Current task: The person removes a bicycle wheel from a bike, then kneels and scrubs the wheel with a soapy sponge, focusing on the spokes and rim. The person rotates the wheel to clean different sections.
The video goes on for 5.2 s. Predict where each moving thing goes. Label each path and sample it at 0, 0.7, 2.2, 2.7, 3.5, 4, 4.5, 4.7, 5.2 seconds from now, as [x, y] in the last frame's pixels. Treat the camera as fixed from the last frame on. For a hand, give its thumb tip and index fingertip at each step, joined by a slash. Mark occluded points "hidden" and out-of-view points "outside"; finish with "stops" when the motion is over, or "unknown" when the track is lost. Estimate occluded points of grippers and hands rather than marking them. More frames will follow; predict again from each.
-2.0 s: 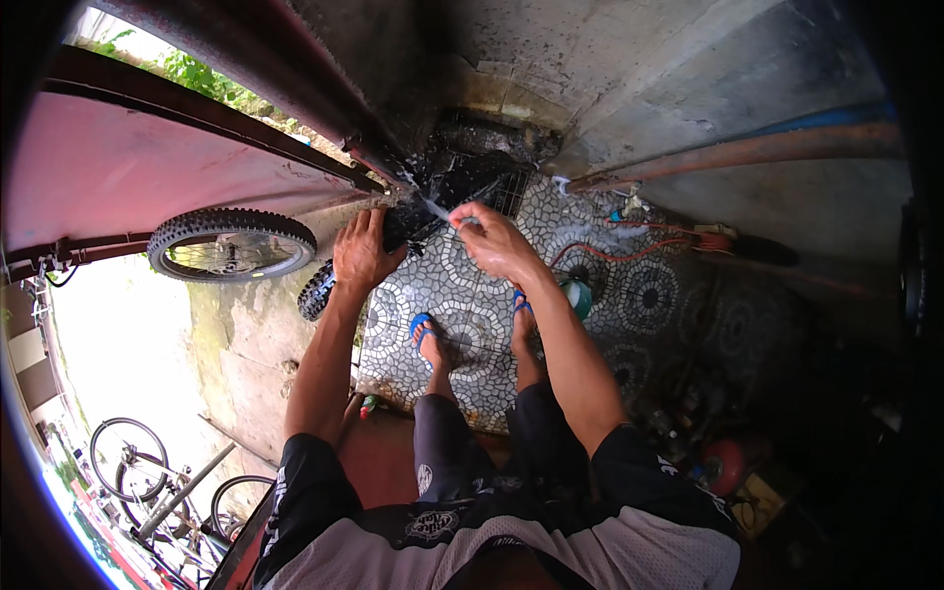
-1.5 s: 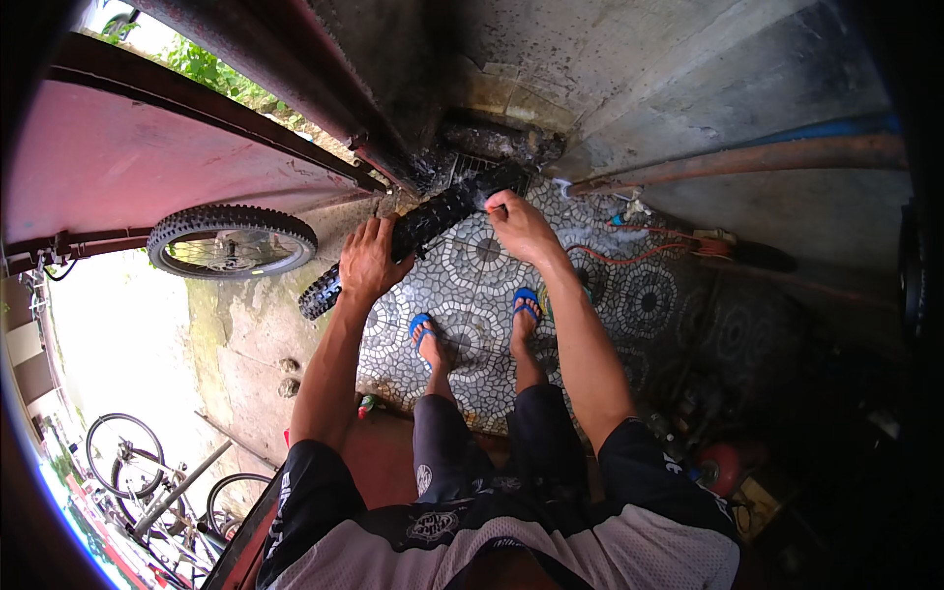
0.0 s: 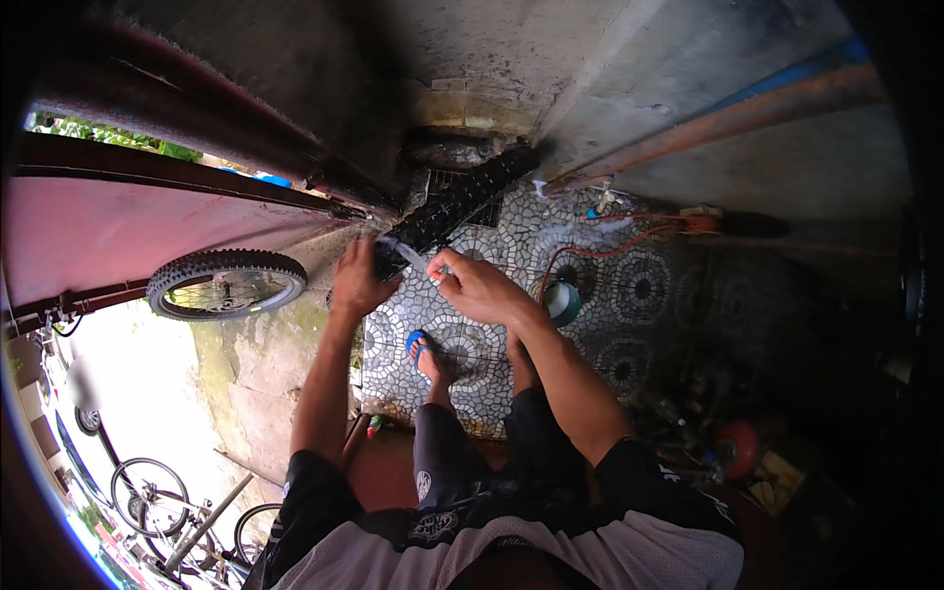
black knobby bicycle wheel: [425, 224] [425, 225] [388, 251] [416, 238] [414, 220] [405, 225] [393, 235] [390, 237] [372, 246]
left hand: [389, 275]/[375, 233] [435, 247]/[406, 214] [379, 296]/[349, 237] [421, 238]/[423, 196] [407, 243]/[381, 210] [382, 261]/[357, 226] [360, 281]/[335, 250] [354, 288]/[329, 257] [439, 216]/[425, 178]
right hand: [441, 283]/[438, 270] [473, 246]/[470, 238] [448, 250]/[446, 243] [501, 242]/[498, 235] [462, 262]/[458, 252] [520, 211]/[519, 209] [482, 213]/[485, 206] [471, 215]/[471, 211] [477, 259]/[474, 250]

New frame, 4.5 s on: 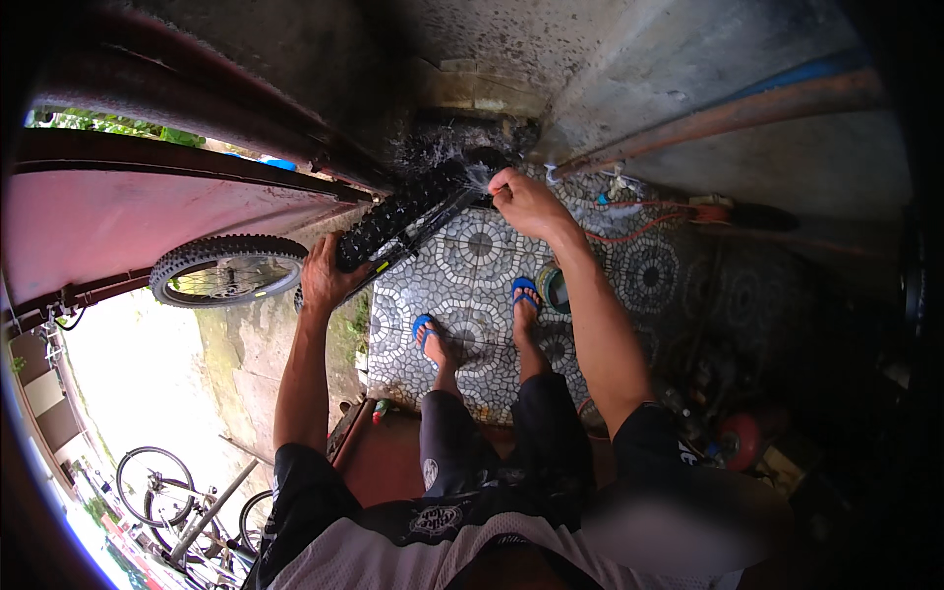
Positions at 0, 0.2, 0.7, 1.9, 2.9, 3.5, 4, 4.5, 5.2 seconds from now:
black knobby bicycle wheel: [401, 218] [397, 220] [379, 229] [428, 198] [433, 221] [456, 294] [452, 297] [449, 295] [442, 287]
orange water hose: [605, 240] [600, 239] [600, 232] [597, 228] [613, 238] [605, 236] [603, 238] [588, 239] [564, 242]
left hand: [367, 265]/[341, 234] [361, 272]/[335, 241] [448, 199]/[434, 160] [435, 190]/[403, 157] [432, 246]/[409, 214] [482, 377]/[480, 347] [483, 374]/[486, 347] [482, 372]/[484, 344] [478, 360]/[481, 326]
right hand: [493, 196]/[496, 190] [482, 199]/[482, 194] [488, 244]/[485, 234] [491, 223]/[483, 214] [550, 219]/[548, 223] [563, 252]/[568, 254] [552, 244]/[562, 243] [529, 248]/[534, 247] [453, 307]/[452, 309]

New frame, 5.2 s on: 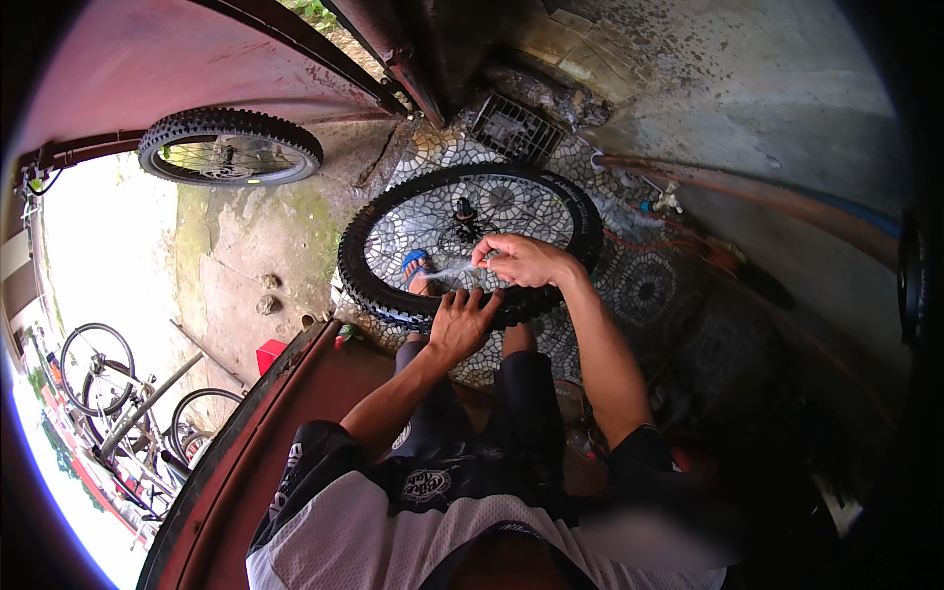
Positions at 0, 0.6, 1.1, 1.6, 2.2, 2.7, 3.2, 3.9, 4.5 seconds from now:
black knobby bicycle wheel: [469, 236] [487, 186] [465, 162] [399, 163] [511, 148] [508, 128] [518, 135] [516, 133] [510, 212]
orange water hose: [619, 242] [627, 232] [648, 249] [658, 246] [658, 248] [636, 233] [620, 228] [622, 230] [632, 240]
left hand: [481, 324]/[498, 291] [486, 214]/[477, 168] [446, 189]/[416, 145] [489, 161]/[487, 109] [411, 185]/[409, 125] [494, 119]/[468, 68] [510, 131]/[483, 85] [512, 136]/[485, 94] [504, 270]/[501, 230]
right hand: [484, 265]/[479, 265] [499, 239]/[491, 225] [587, 204]/[584, 197] [519, 238]/[513, 223] [610, 230]/[607, 218] [531, 219]/[528, 216] [524, 225]/[530, 218] [510, 221]/[512, 218] [506, 263]/[509, 240]

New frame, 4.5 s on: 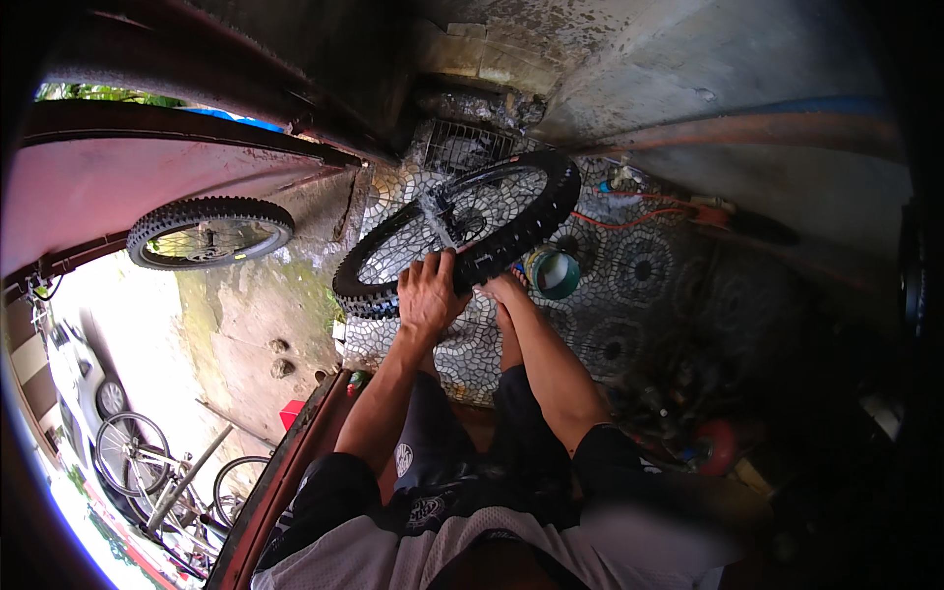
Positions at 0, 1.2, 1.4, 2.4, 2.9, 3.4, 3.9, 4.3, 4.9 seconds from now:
black knobby bicycle wheel: [454, 233] [457, 265] [457, 264] [452, 254] [440, 214] [424, 188] [417, 187] [450, 160] [424, 162]
orange water hose: [597, 224] [564, 226] [578, 225] [544, 231] [577, 234] [643, 240] [711, 249] [734, 242] [654, 220]
left hand: [464, 290]/[449, 252] [488, 346]/[490, 324] [485, 345]/[487, 323] [479, 332]/[477, 316] [435, 250]/[421, 204] [383, 226]/[361, 180] [482, 178]/[488, 143] [403, 192]/[391, 135] [436, 148]/[414, 98]
right hand: [477, 281]/[476, 258] [530, 278]/[535, 271] [568, 268]/[572, 264] [454, 331]/[444, 322] [540, 248]/[531, 239] [558, 229]/[551, 220] [537, 249]/[533, 235] [546, 233]/[540, 223] [544, 214]/[544, 210]

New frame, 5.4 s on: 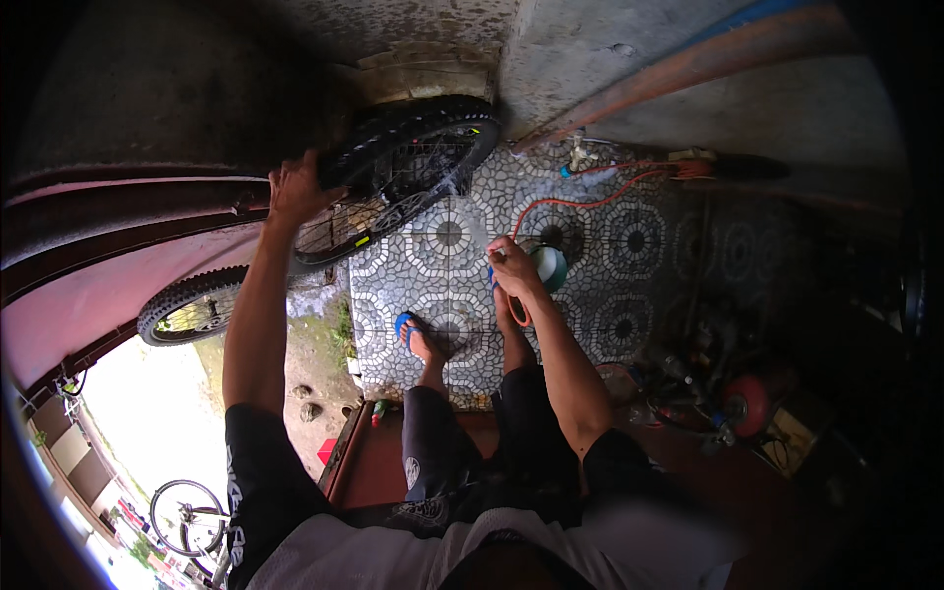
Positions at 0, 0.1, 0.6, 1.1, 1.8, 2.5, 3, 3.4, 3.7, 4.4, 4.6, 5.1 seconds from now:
black knobby bicycle wheel: [386, 180] [379, 181] [376, 175] [370, 166] [376, 157] [369, 161] [362, 165] [357, 170] [368, 198] [384, 266] [380, 268] [372, 270]
orange water hose: [561, 202] [554, 202] [542, 199] [530, 184] [484, 198] [474, 195] stops
left hand: [342, 192]/[317, 151] [331, 187]/[308, 151] [333, 178]/[310, 148] [336, 177]/[310, 150] [334, 189]/[309, 158] [335, 194]/[310, 162] [336, 183]/[309, 156] [338, 178]/[308, 152] [370, 222]/[338, 196] [367, 333]/[342, 315] stops
right hand: [489, 254]/[490, 247] [478, 255]/[480, 248] [454, 267]/[455, 257] [442, 251]/[444, 245] [525, 199]/[530, 189] [569, 189]/[567, 177] [579, 187]/[577, 180] [578, 183]/[572, 174] [592, 189]/[581, 168] [592, 157]/[592, 150] [591, 142]/[600, 141] [601, 147]/[611, 141]

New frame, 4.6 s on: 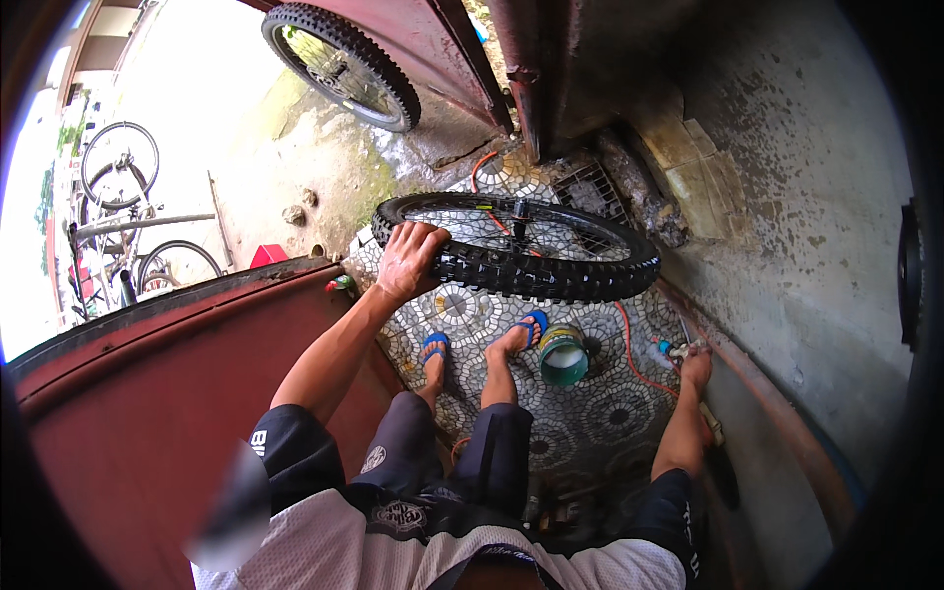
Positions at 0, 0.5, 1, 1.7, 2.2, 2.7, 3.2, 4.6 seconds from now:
black knobby bicycle wheel: [516, 246] [510, 240] [493, 235] [402, 180] [356, 156] [281, 117] [182, 149] [168, 205]
left hand: [440, 268]/[447, 235] [437, 261]/[443, 228] [424, 263]/[433, 232] [323, 235]/[318, 205] [258, 237]/[262, 238] [208, 204]/[213, 209] [211, 228]/[216, 232] [198, 177]/[205, 176]
right hand: [695, 347]/[698, 353] [694, 357]/[701, 362] [682, 319]/[694, 316] [451, 210]/[455, 164] [376, 187]/[387, 144] [293, 113]/[306, 79] [189, 137]/[184, 127] [163, 194]/[156, 205]

